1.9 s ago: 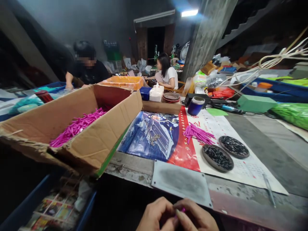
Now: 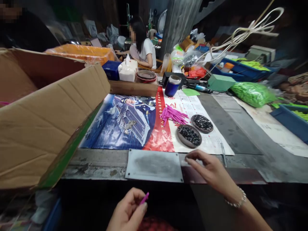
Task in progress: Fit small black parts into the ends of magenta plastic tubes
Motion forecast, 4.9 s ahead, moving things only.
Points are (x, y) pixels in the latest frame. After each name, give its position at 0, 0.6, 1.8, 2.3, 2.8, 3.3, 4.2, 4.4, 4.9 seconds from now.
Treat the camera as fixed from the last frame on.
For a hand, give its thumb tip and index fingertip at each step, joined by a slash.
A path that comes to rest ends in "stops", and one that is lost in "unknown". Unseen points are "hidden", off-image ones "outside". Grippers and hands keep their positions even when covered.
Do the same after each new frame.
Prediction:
magenta plastic tube: (144, 199) (147, 214) (142, 199) (154, 209) (154, 220) (153, 218) (152, 212) (150, 212) (149, 205)
left hand: (150, 199)/(147, 202) (157, 218)/(155, 225) (152, 201)/(148, 209) (153, 210)/(155, 213) (154, 222)/(153, 226) (149, 218)/(150, 226) (147, 214)/(150, 213) (145, 212)/(149, 212) (142, 212)/(150, 206)
right hand: (186, 158)/(186, 160) (158, 221)/(147, 197) (152, 207)/(146, 209) (165, 210)/(158, 207) (160, 213)/(155, 214) (159, 223)/(154, 217) (154, 207)/(163, 223) (152, 206)/(162, 223) (148, 198)/(156, 217)

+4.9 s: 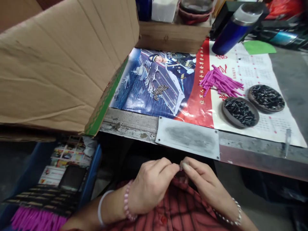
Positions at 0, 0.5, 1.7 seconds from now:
left hand: (174, 172)/(181, 170) (171, 167)/(179, 169) (168, 168)/(176, 167)
right hand: (182, 163)/(186, 179) (183, 164)/(181, 168) (178, 161)/(180, 170)

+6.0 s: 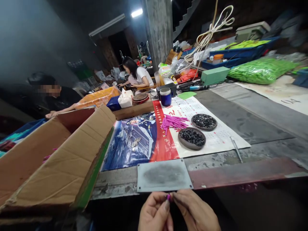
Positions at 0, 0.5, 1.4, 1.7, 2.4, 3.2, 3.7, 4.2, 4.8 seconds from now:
magenta plastic tube: (168, 199) (169, 199) (165, 203) (166, 206) (171, 214) (166, 209) (161, 204) (157, 208) (158, 208)
right hand: (179, 201)/(171, 198) (178, 201)/(177, 202) (168, 206)/(165, 203) (170, 210)/(167, 206) (169, 201)/(173, 224) (164, 207)/(167, 228) (159, 206)/(158, 211) (160, 212)/(153, 212) (160, 205)/(160, 218)

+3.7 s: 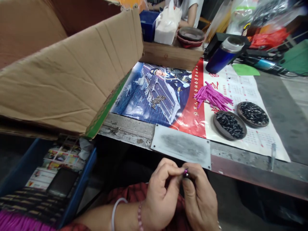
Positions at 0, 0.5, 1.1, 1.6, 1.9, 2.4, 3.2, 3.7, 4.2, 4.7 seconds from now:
magenta plastic tube: (186, 172) (181, 174) (181, 175) (181, 175) (160, 147) (170, 154) (188, 166) (184, 183) (181, 184) (181, 181)
left hand: (177, 175)/(186, 177) (174, 178)/(179, 184) (175, 179)/(179, 184) (176, 176)/(180, 180) (153, 150)/(161, 151) (181, 150)/(187, 156) (190, 169)/(185, 166) (177, 183)/(182, 163) (177, 186)/(183, 170) (175, 181)/(184, 167)
right hand: (184, 173)/(179, 175) (181, 177)/(176, 176) (185, 173)/(178, 180) (208, 164)/(191, 177) (216, 156)/(223, 153) (227, 156)/(217, 153) (188, 167)/(185, 169) (195, 175)/(188, 177) (188, 178)/(188, 186) (187, 175)/(187, 184)

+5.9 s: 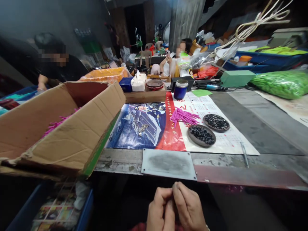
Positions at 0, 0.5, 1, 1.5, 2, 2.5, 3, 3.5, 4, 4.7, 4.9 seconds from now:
magenta plastic tube: hidden hidden hidden (169, 191) (169, 195) (169, 198) (168, 193) (121, 136) (117, 137) stops
right hand: (176, 188)/(174, 200) (175, 185)/(176, 202) (171, 190)/(171, 195) (168, 191)/(167, 199) (179, 183)/(175, 196) (170, 189)/(173, 200) (168, 184)/(172, 198) (191, 159)/(189, 160) (189, 157)/(187, 159) stops

